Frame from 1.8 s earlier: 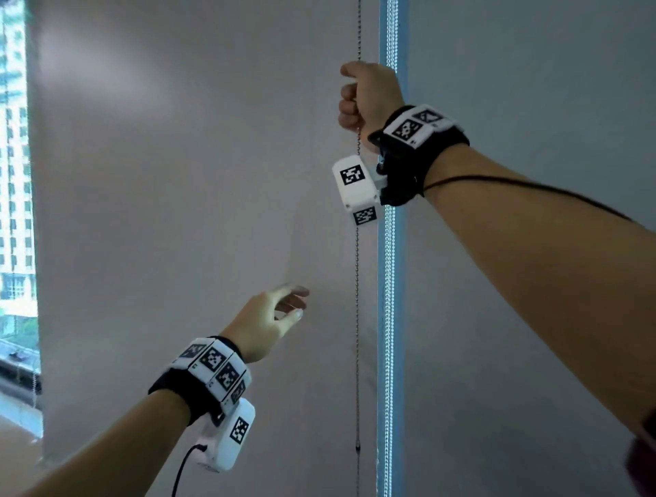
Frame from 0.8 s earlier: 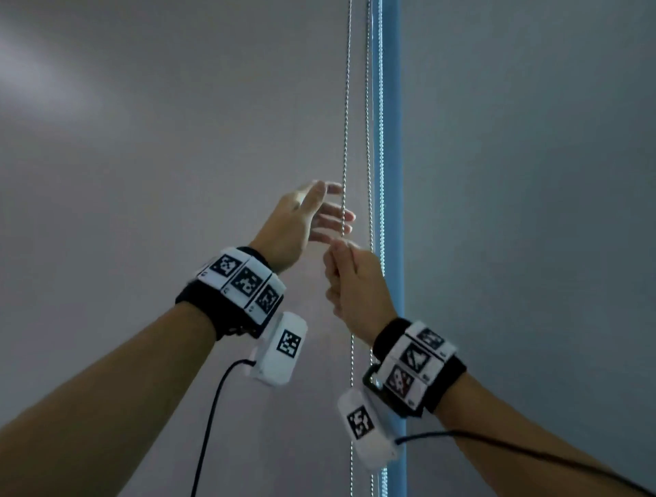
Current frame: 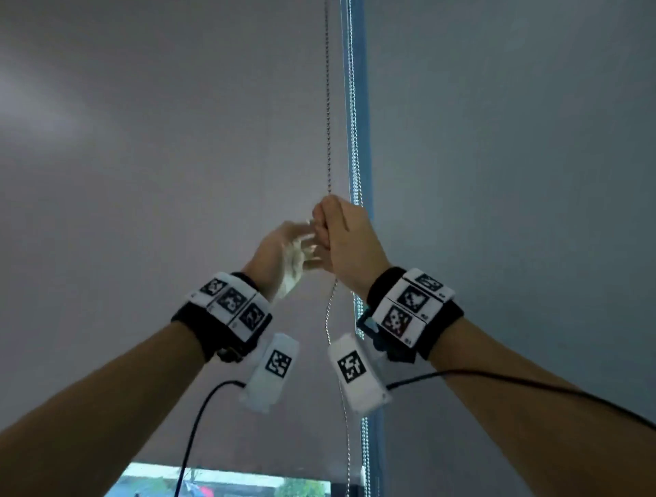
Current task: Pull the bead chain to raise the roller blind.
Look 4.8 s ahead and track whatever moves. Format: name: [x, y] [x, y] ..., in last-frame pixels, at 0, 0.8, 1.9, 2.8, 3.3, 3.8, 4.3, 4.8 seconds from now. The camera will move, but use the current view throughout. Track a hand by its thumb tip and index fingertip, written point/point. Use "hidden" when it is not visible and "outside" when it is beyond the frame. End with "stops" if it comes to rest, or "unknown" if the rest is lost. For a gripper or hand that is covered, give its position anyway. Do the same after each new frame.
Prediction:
metal bead chain: [332, 241] [325, 251] [313, 219] [314, 175] [292, 140] [314, 115] [315, 158] [345, 151]
gray roller blind: [174, 215] [170, 128] [171, 46] outside outside outside outside outside
left hand: [317, 225]/[340, 243] [308, 218]/[340, 234] [308, 180]/[332, 196] [317, 164]/[329, 174] [296, 52]/[310, 60] [300, 108]/[328, 124] [323, 83]/[328, 98] [355, 179]/[361, 201]
right hand: [325, 199]/[320, 228] [321, 228]/[328, 265] [308, 197]/[302, 226] [313, 106]/[287, 121] [322, 144]/[293, 145] [320, 73]/[293, 95] [316, 216]/[307, 235] [339, 64]/[321, 85]

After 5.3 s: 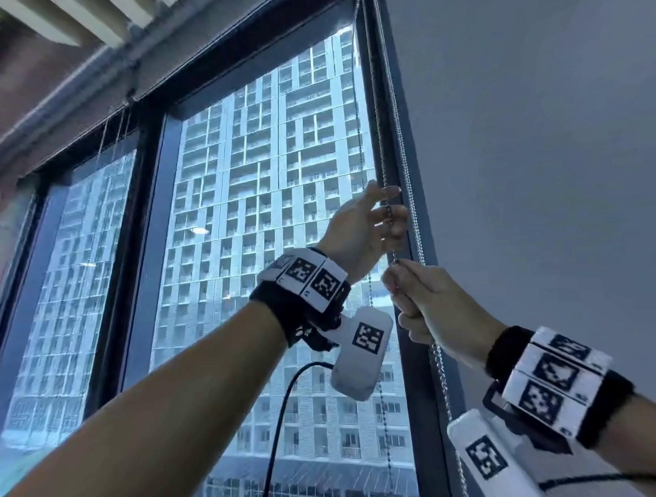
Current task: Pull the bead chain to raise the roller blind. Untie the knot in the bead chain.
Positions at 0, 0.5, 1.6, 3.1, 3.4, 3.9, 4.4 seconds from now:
metal bead chain: [394, 256] [371, 279] [347, 320] [340, 323] [372, 376] [359, 311] [350, 322]
gray roller blind: [205, 29] [175, 79] hidden hidden hidden hidden hidden
left hand: [380, 183]/[400, 196] [368, 223]/[388, 219] [351, 256]/[372, 259] [388, 353]/[394, 364] [376, 383]/[354, 410] [366, 318]/[397, 278] [369, 310]/[355, 284]
right hand: [390, 263]/[396, 296] [440, 270]/[438, 257] [410, 302]/[409, 303] [357, 396]/[382, 419] [391, 354]/[393, 379] [366, 305]/[355, 310] [343, 363]/[350, 385]

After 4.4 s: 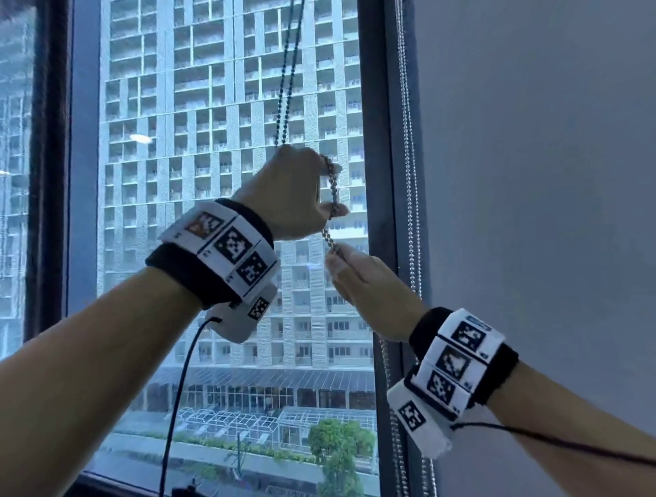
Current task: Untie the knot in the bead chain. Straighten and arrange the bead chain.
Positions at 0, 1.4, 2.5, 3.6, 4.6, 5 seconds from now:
metal bead chain: [332, 215] [343, 211] [352, 220] [348, 216] [322, 221] [324, 232]
left hand: [355, 202]/[339, 177] [341, 214]/[346, 199] [350, 217]/[361, 162] [349, 215]/[355, 156] [313, 224]/[325, 171] unknown
right hand: [323, 257]/[330, 278] [329, 200]/[348, 186] [362, 196]/[361, 209] [445, 158]/[405, 142] unknown

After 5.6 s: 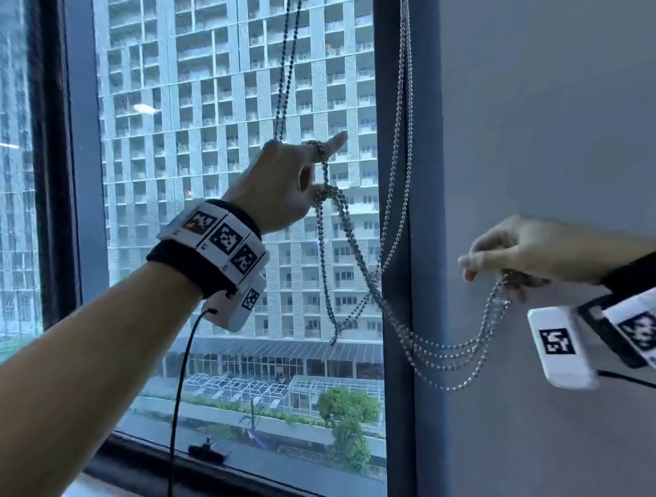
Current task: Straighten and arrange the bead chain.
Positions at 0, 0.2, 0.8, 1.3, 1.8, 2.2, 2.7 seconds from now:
metal bead chain: [338, 210] [333, 217] [347, 239] [360, 311] [350, 319] [346, 322] [355, 322]
left hand: [320, 183]/[339, 123] [317, 182]/[337, 123] [337, 190]/[357, 171] [352, 245]/[360, 233] [364, 277]/[363, 283] [348, 283]/[348, 285] [347, 297]/[353, 304]
right hand: [424, 305]/[444, 315] [453, 271]/[466, 279] [349, 257]/[363, 291] [354, 347]/[365, 358] [342, 334]/[348, 353] [347, 337]/[351, 357] [322, 351]/[326, 363]

